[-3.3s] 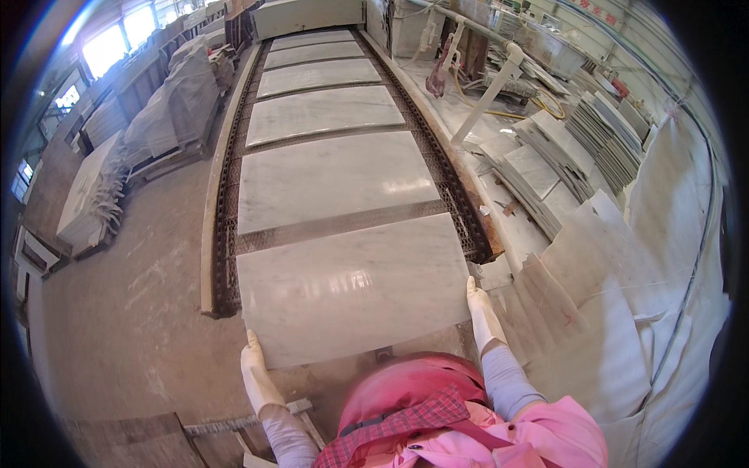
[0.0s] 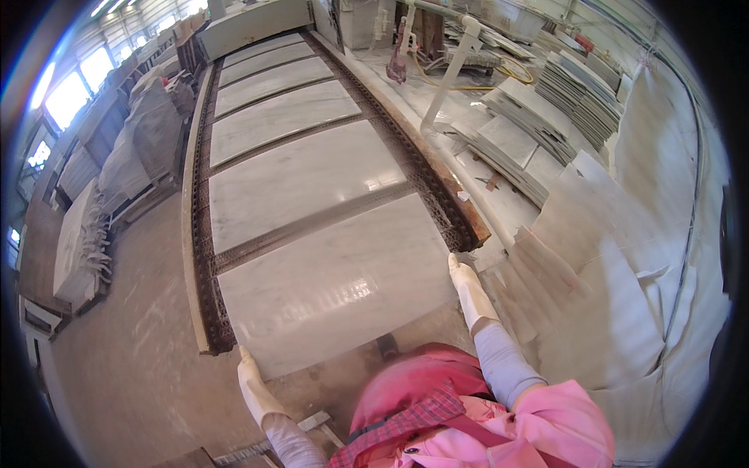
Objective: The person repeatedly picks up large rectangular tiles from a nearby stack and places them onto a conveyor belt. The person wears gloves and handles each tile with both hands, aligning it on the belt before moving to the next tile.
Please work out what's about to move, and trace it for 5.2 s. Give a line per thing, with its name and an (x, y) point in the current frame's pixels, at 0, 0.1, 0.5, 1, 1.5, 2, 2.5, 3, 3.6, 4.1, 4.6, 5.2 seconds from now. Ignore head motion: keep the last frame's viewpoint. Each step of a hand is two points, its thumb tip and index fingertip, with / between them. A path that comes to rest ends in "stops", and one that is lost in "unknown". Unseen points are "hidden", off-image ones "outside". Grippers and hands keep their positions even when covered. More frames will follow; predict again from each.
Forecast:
large white rectangular marble tile: (339, 288) (338, 288) (333, 288) (328, 285) (332, 283) (331, 279) (331, 279) (319, 281) stops
right hand: (453, 253)/(457, 270) (452, 253)/(458, 269) (459, 262)/(463, 273) (458, 260)/(461, 269) (457, 262)/(459, 270) (455, 263)/(458, 270) (465, 267)/(460, 273) (470, 303)/(460, 312) (435, 300)/(432, 308) (367, 322)/(369, 328) (413, 312)/(418, 311) (390, 317)/(392, 323)

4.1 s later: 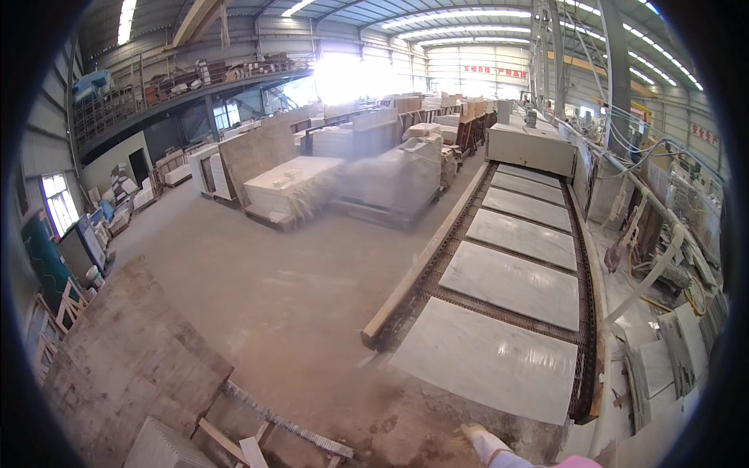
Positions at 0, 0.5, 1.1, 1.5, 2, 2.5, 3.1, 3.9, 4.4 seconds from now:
right hand: (461, 426)/(456, 432) (496, 445)/(497, 449) (478, 437)/(473, 442) (454, 432)/(451, 438) (456, 441)/(453, 448) (470, 447)/(465, 455) (472, 446)/(466, 454) (473, 436)/(472, 442) (471, 433)/(471, 439)

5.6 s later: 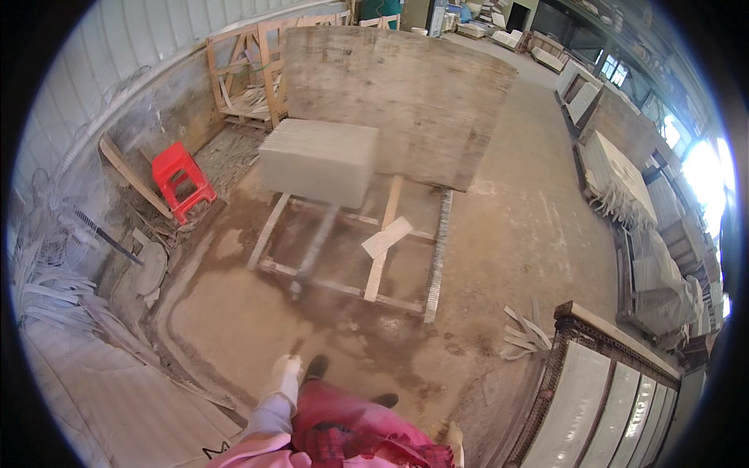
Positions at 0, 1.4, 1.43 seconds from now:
left hand: (295, 357)/(297, 362) (209, 337)/(216, 342) (207, 331)/(214, 336)
right hand: (450, 422)/(443, 422) (336, 290)/(336, 300) (332, 285)/(332, 295)

